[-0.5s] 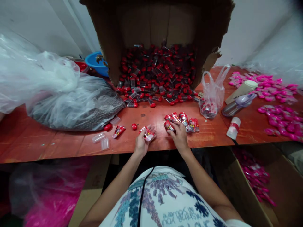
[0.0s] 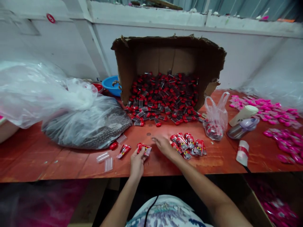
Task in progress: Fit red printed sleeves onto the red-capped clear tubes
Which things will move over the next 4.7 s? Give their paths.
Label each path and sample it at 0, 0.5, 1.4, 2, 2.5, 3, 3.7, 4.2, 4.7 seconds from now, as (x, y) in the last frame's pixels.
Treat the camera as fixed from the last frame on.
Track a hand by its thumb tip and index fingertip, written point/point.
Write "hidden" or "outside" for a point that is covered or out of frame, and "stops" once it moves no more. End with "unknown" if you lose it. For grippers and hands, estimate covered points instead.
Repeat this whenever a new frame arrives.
red printed sleeves: (144, 149) (141, 148) (160, 152) (161, 152) (163, 151) (167, 154) (176, 147) hidden hidden
red-capped clear tube: hidden (149, 151) (173, 155) (171, 158) (173, 159) (175, 159) (177, 148) hidden hidden
bunch of sleeved tubes: (188, 145) (188, 145) (188, 145) (188, 145) (188, 145) (188, 145) (185, 143) (196, 149) (226, 191)
left hand: (146, 147)/(145, 146) (141, 147)/(141, 146) (162, 150)/(160, 149) (170, 158)/(162, 146) (172, 159)/(167, 151) (175, 160)/(171, 153) (183, 157)/(173, 135) (202, 166)/(200, 142) (220, 199)/(238, 193)
right hand: (154, 139)/(150, 138) (150, 152)/(147, 149) (172, 159)/(170, 156) (171, 163)/(168, 157) (172, 164)/(173, 154) (173, 165)/(173, 155) (196, 145)/(202, 135) (200, 151)/(200, 141) (230, 194)/(232, 183)

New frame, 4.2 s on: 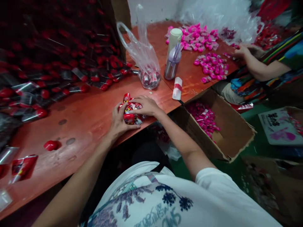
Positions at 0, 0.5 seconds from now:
bunch of sleeved tubes: (132, 112) (170, 129)
left hand: (139, 126)/(128, 103) (164, 140)/(174, 127)
right hand: (130, 112)/(130, 101) (171, 131)/(172, 122)

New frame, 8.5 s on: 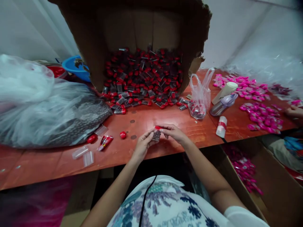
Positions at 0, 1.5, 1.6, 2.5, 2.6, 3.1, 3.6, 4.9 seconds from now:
clear tube with red flip cap: (157, 134) (137, 135) (136, 134) (137, 134) stops
bunch of red-capped clear tubes: hidden hidden hidden (156, 103) (156, 102) (150, 109) (156, 127) (156, 127)
left hand: (154, 134)/(156, 130) (134, 135)/(134, 131) (134, 135)/(134, 131) (134, 135)/(134, 130) (133, 135)/(133, 130) (135, 134)/(134, 130) (135, 133)/(134, 130) (137, 134)/(136, 131)
right hand: (161, 131)/(157, 126) (142, 102)/(141, 103) (143, 104)/(142, 104) (149, 111)/(146, 105) (154, 104)/(155, 98) (144, 117)/(146, 107) (154, 95)/(158, 86) (145, 85)/(150, 78)

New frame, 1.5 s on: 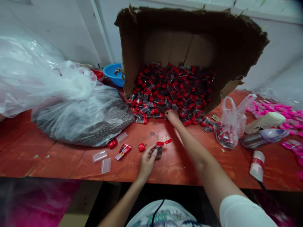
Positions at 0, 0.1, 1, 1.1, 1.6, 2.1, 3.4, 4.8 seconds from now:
bunch of red-capped clear tubes: hidden hidden (185, 119) (184, 117) (176, 125) (183, 147) stops
right hand: (166, 113)/(164, 114) (167, 115)/(165, 115) (176, 127)/(173, 119) (180, 119)/(182, 112) (168, 130)/(170, 120) (180, 108)/(186, 100) (173, 97)/(178, 90) (183, 152)/(179, 143)

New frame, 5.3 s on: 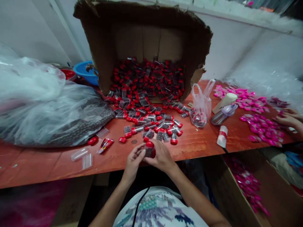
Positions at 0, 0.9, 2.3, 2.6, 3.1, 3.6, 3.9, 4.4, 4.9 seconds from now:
clear tube with red flip cap: (150, 149) (146, 159) (139, 144) (127, 150) (127, 157) stops
flat red printed sleeves: (105, 146) (105, 146) (106, 146) (120, 153) (156, 145) (146, 159) (143, 171) (128, 165) (118, 177)
left hand: (145, 150)/(146, 143) (141, 150)/(149, 147) (107, 148)/(105, 145) (123, 157)/(122, 148) (127, 156)/(123, 156) (114, 150)/(114, 143) (151, 177)/(153, 168) (137, 165)/(136, 162) (127, 178)/(125, 173)
right hand: (144, 159)/(147, 140) (145, 169)/(143, 152) (139, 151)/(142, 134) (126, 151)/(124, 144) (156, 137)/(155, 135) (148, 155)/(147, 151) (144, 165)/(143, 162) (138, 167)/(139, 165) (133, 174)/(131, 163)

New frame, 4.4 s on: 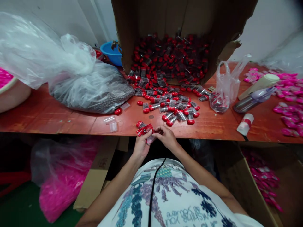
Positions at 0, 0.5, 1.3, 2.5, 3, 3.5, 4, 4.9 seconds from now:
clear tube with red flip cap: (141, 125) (141, 125) (157, 122) (178, 124) (184, 124) (187, 135) (188, 128) (181, 124)
flat red printed sleeves: (145, 131) (132, 141) (139, 122) (172, 114) (179, 114) (188, 121) (188, 116) (178, 114)
left hand: (153, 131)/(152, 129) (145, 138)/(143, 135) (144, 120)/(142, 119) (176, 120)/(171, 116) (182, 122)/(178, 117) (189, 130)/(185, 126) (188, 124)/(184, 120) (182, 120)/(178, 115)
right hand: (154, 133)/(155, 133) (149, 137)/(148, 130) (158, 125)/(158, 119) (177, 127)/(176, 120) (185, 127)/(185, 123) (199, 136)/(196, 131) (192, 132)/(190, 127) (184, 128)/(182, 123)

